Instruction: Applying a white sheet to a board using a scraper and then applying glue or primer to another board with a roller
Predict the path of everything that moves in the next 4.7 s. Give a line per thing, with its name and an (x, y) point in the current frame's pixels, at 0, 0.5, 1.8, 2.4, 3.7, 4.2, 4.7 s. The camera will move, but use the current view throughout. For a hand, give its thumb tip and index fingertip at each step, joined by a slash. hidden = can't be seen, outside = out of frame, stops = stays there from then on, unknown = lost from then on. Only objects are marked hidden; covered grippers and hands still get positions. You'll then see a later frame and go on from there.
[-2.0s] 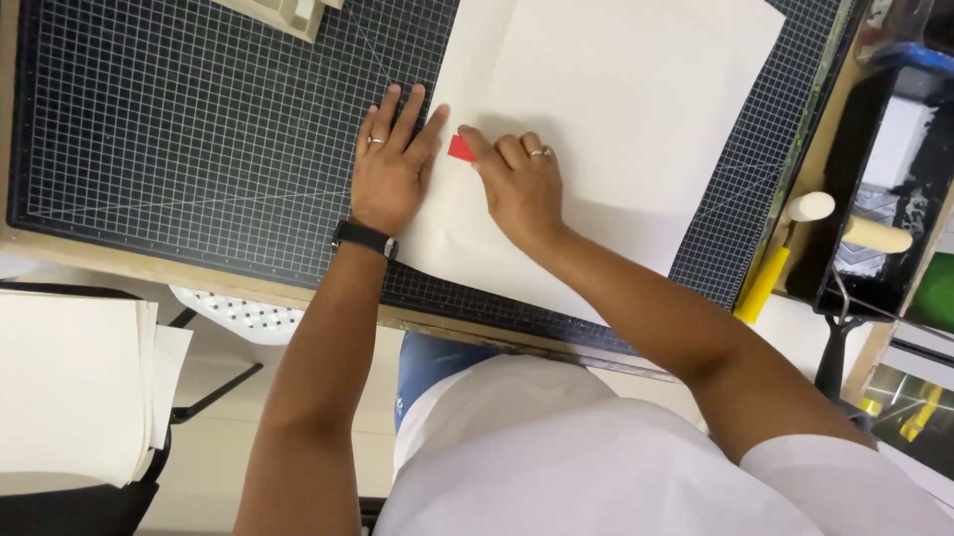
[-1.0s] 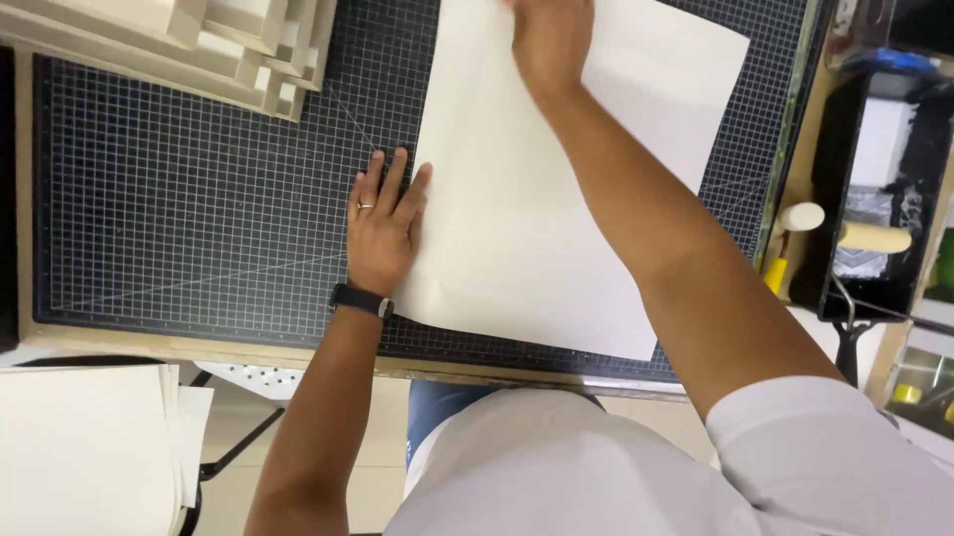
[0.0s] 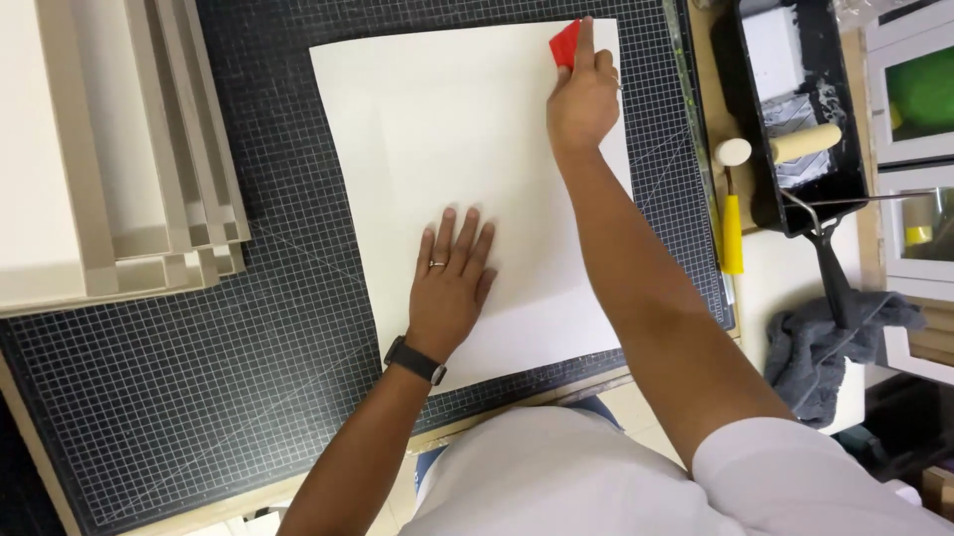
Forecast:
red plastic scraper: (566, 45) (591, 48) (426, 115) (386, 88) (646, 87) (581, 100) (586, 160)
left hand: (496, 265)/(493, 223) (489, 245)/(484, 201) (380, 78)/(404, 82) (377, 83)/(396, 90) (626, 220)/(620, 168) (667, 262)/(662, 209) (685, 261)/(670, 218)
right hand: (560, 72)/(578, 22) (589, 71)/(604, 25) (459, 102)/(427, 98) (432, 95)/(394, 76) (648, 103)/(661, 62) (599, 111)/(584, 86) (602, 161)/(587, 144)

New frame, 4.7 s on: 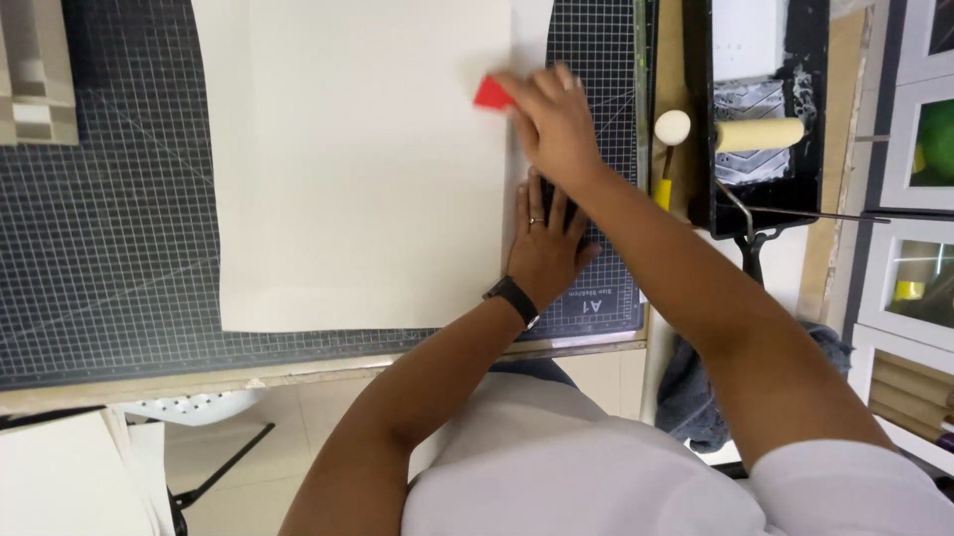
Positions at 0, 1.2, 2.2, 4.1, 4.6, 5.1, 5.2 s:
red plastic scraper: (493, 94) (497, 262) (495, 276) hidden (484, 291) (289, 304) (348, 301)
left hand: (600, 242)/(591, 189) (550, 208)/(540, 175) (516, 235)/(510, 182) (576, 297)/(578, 258) (463, 335)/(435, 290) stops
right hand: (513, 100)/(496, 75) (516, 240)/(491, 230) (517, 229)/(494, 224) unknown

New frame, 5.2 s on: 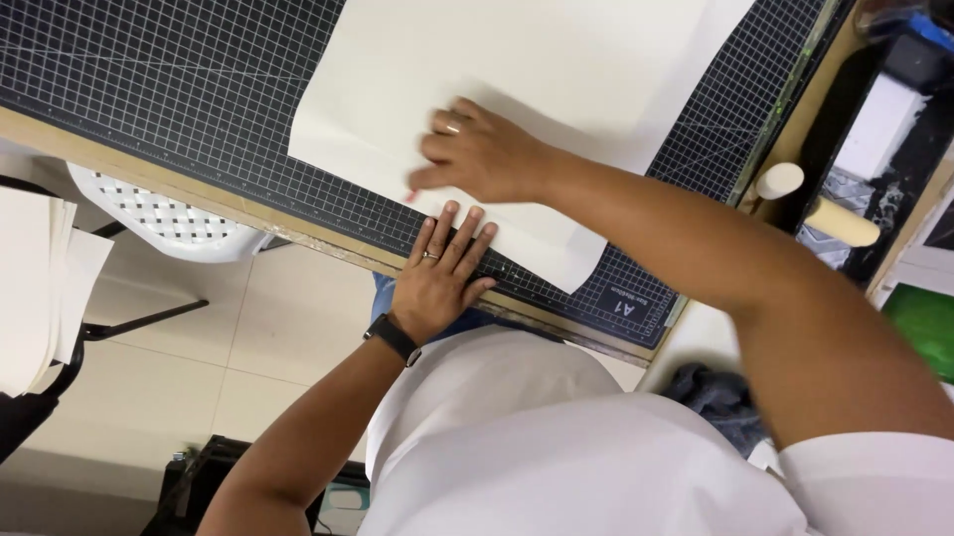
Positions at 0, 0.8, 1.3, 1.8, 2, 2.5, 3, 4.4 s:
red plastic scraper: (413, 194) outside outside outside outside outside (556, 171) (671, 194)
board covered with a white sheet: (525, 77) (525, 77) (525, 77) (525, 77) (525, 77) (525, 77) (525, 77) (407, 163)
left hand: (496, 283)/(494, 229) (425, 137)/(384, 55) (343, 108)/(342, 50) (329, 102)/(332, 45) (328, 104)/(331, 47) (327, 100)/(330, 43) (322, 100)/(330, 53) (324, 282)/(299, 259)
right hand: (432, 175)/(416, 187) outside outside outside outside (559, 25)/outside (558, 203)/(562, 185) (565, 76)/(572, 61)

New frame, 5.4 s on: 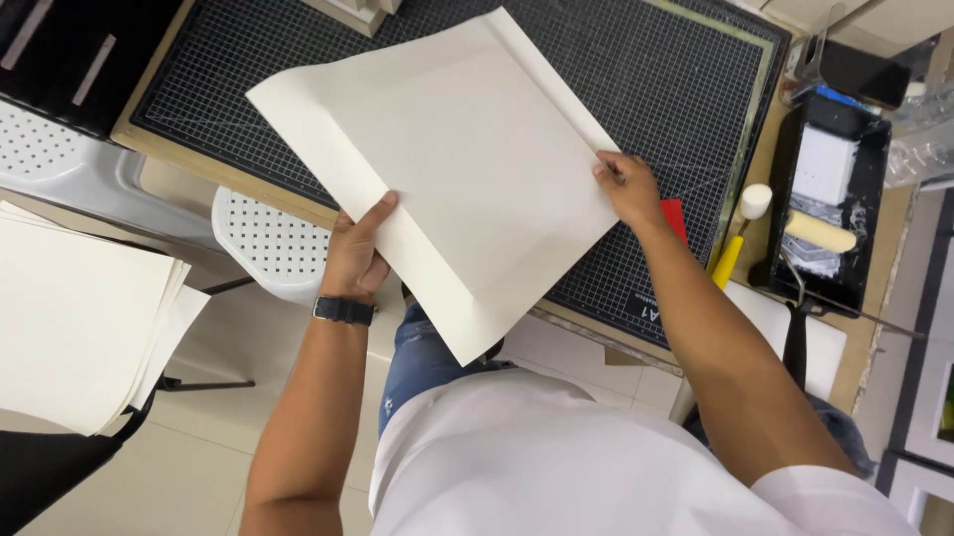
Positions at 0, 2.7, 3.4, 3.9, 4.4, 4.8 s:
loose white paper sheet: (72, 320) (72, 320) (72, 320) (57, 330) (26, 338) (22, 337)
left hand: (399, 191)/(384, 176) outside (201, 394)/(194, 386) (121, 310)/(113, 302) (83, 295)/(106, 295) (65, 300)/(88, 300)
right hand: (597, 167)/(600, 154) (210, 186)/(205, 175) (177, 277)/(198, 255) (163, 268)/(171, 262) (86, 295)/(105, 279) (84, 302)/(105, 289)

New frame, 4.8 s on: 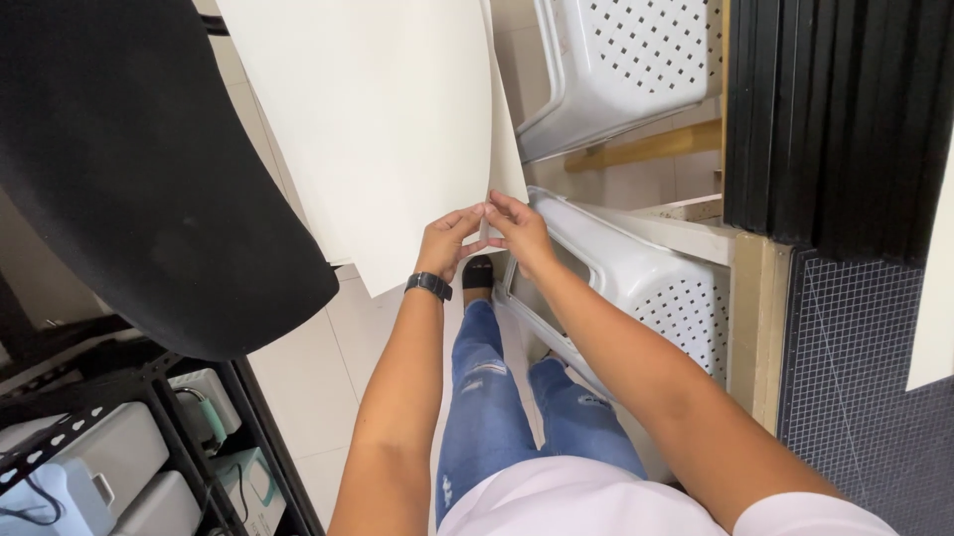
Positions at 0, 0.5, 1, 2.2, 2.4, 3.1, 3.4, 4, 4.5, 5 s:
loose white paper sheet: (376, 127) (375, 127) (374, 123) (822, 505) outside (902, 529) outside (909, 534) outside outside
left hand: (489, 206)/(485, 205) (486, 213)/(482, 209) (455, 203)/(441, 173) (526, 364)/(516, 339) (642, 443)/(641, 414) outside/(913, 529) outside/(927, 532) outside outside outside
right hand: (483, 206)/(491, 192) (483, 208)/(490, 195) (504, 188)/(527, 170) outside outside outside outside outside outside outside

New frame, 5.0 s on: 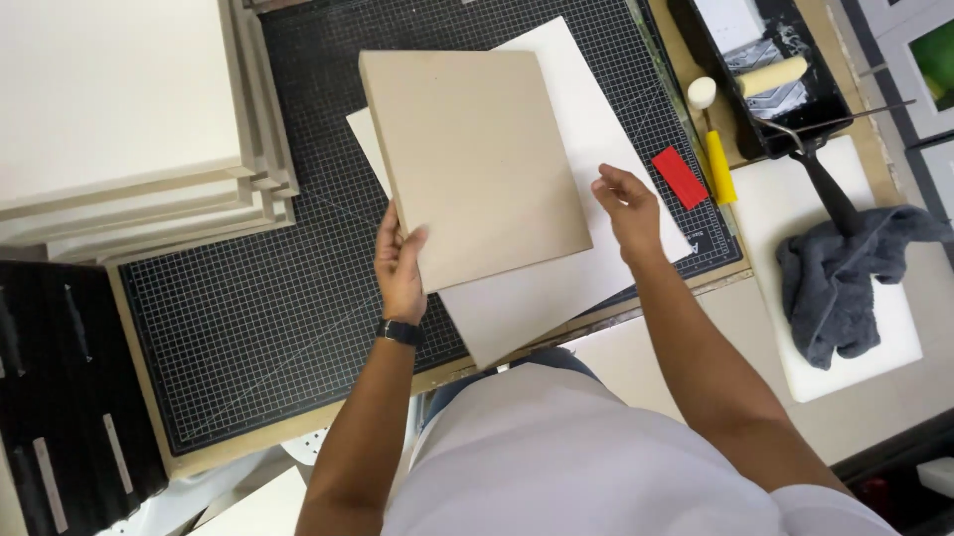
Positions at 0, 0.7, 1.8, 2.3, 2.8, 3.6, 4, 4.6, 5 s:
loose white paper sheet: (574, 246) (578, 168) (497, 163) stops
beige square board: (474, 161) (456, 141) (495, 158) (502, 146) (503, 156) stops
paint roller with black handle: (801, 149) (801, 149) (801, 149) (801, 149) (803, 136) (779, 70) (817, 87) (833, 108) (826, 68)
left hand: (420, 226)/(394, 196) (388, 226)/(372, 197) (484, 279)/(427, 221) (497, 262)/(445, 210) (763, 187)/(784, 155) (765, 162)/(775, 159) (754, 166)/(773, 159) stops
right hand: (593, 184)/(601, 166) (558, 240)/(572, 214) (588, 235)/(611, 201) (735, 184)/(775, 155) (837, 175)/(832, 149) (821, 89)/(801, 67) (864, 95)/(840, 77) (910, 99)/(855, 96) (871, 81)/(850, 55)

